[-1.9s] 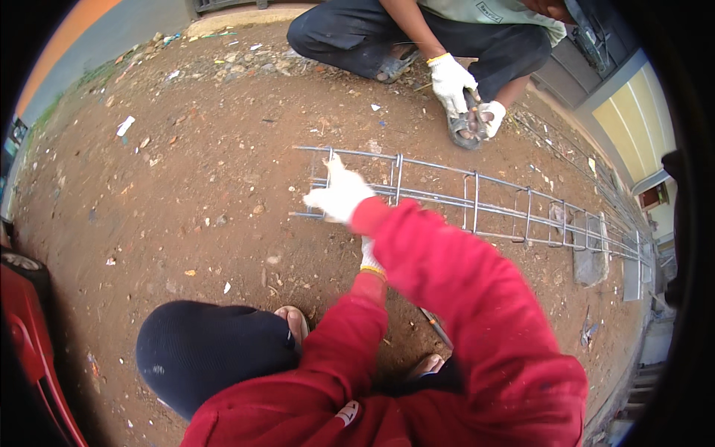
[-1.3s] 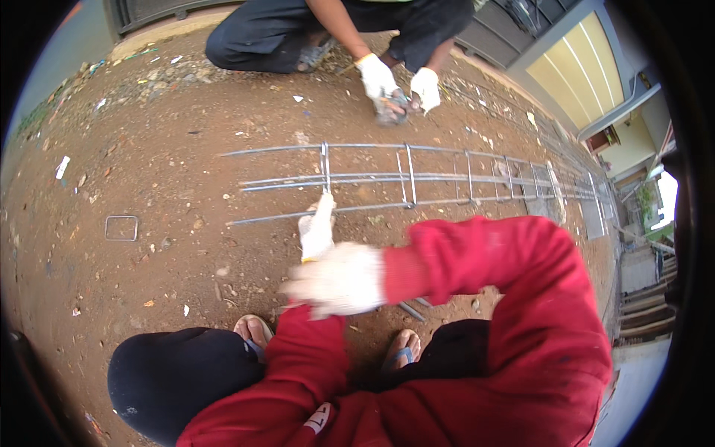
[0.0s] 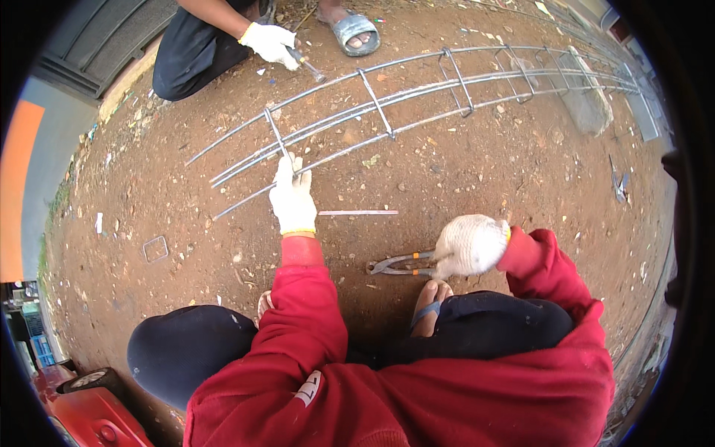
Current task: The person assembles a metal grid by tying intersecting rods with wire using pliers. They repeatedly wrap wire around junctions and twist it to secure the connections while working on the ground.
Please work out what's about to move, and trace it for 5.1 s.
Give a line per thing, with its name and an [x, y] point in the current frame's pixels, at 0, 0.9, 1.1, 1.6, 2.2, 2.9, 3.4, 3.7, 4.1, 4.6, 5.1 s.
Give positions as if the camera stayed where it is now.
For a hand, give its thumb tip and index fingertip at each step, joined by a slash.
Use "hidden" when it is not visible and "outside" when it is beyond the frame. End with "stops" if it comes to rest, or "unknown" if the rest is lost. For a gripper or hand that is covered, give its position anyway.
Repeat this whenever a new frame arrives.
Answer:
long steel rebar cage: [419, 92] [417, 91] [415, 89] [410, 92] [399, 100] [399, 100] [405, 97] stops
thin tie wire: hidden [427, 221] [413, 209] [406, 218] [381, 252] [306, 185] [308, 174] [309, 173] [309, 170] [307, 168] [303, 166]
left hand: [280, 163]/[284, 157] [284, 166]/[291, 159] [282, 163]/[288, 159] [267, 181]/[281, 166] [308, 232]/[313, 228] [302, 198]/[300, 193] [310, 180]/[308, 174] [304, 179]/[305, 172] [305, 175]/[305, 165] [308, 175]/[308, 165] [311, 173]/[309, 165]
right hand: [440, 272]/[449, 261] [447, 250]/[435, 240] [430, 237]/[420, 232] [420, 244]/[410, 237] [405, 268]/[399, 254] [303, 186]/[286, 163] [311, 177]/[295, 160] [313, 176]/[301, 161] [310, 175]/[301, 165] [288, 167]/[296, 154] [284, 164]/[296, 152]

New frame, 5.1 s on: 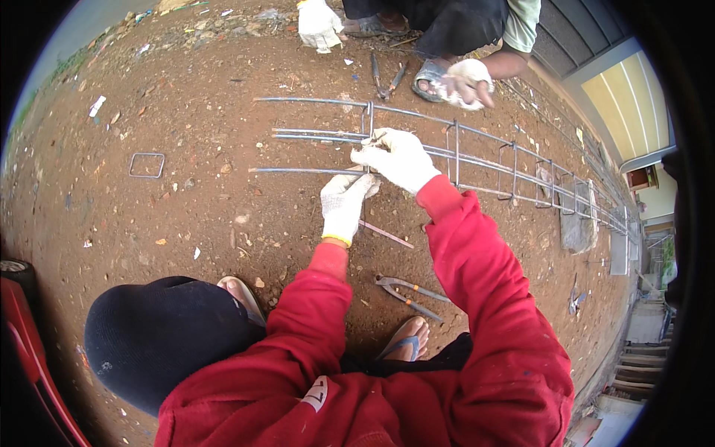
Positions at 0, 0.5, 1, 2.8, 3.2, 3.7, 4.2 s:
thin tie wire: [366, 168] [367, 185] [369, 181] [374, 178] [375, 174] [371, 183] [369, 186]
left hand: [367, 178]/[365, 169] [367, 182]/[368, 176] [369, 179]/[368, 171] [374, 182]/[372, 178] [374, 181]/[376, 178] [357, 184]/[365, 175] [360, 170]/[361, 174]
right hand: [359, 157]/[369, 153] [384, 203]/[379, 184] [395, 194]/[399, 176] [379, 167]/[380, 172] [380, 165]/[370, 156] [384, 197]/[383, 174] [381, 203]/[385, 183]

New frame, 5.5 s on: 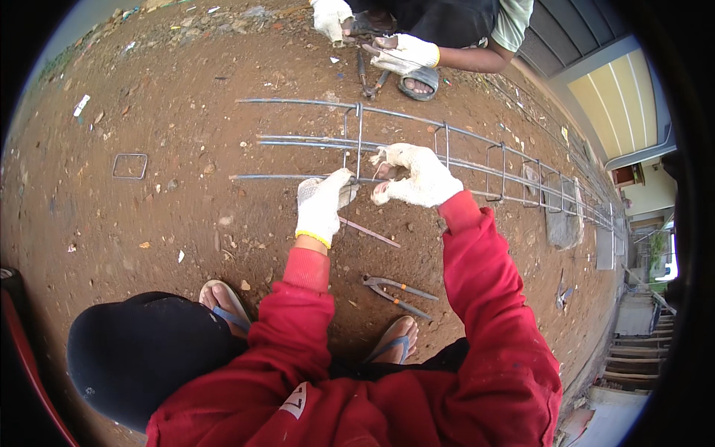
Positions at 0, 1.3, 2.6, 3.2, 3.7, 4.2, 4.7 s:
thin tie wire: [356, 183] [355, 191] [354, 188] [352, 190] [358, 179] [355, 167] [356, 170]
left hand: [342, 172]/[345, 172] [340, 172]/[344, 173] [342, 175]/[343, 174] [343, 176]/[345, 176] [344, 170]/[351, 173] [351, 175]/[353, 178] [355, 186]/[355, 171]
right hand: [380, 184]/[380, 159] [367, 220]/[373, 189] [365, 197]/[361, 174] [361, 231]/[369, 210] [366, 181]/[367, 164] [356, 162]/[363, 158] [359, 165]/[357, 148]

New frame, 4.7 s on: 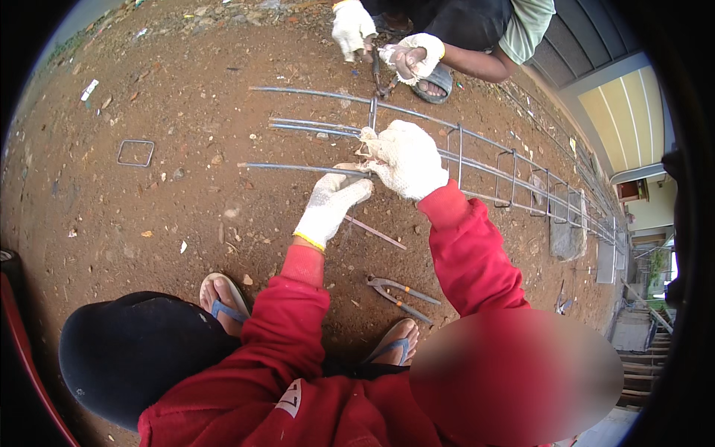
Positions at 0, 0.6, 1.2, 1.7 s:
thin tie wire: [368, 169] [368, 170] [376, 186] [375, 185]
right hand: [371, 164]/[370, 147] [374, 158]/[373, 144] [397, 213]/[390, 200] [392, 204]/[386, 193]

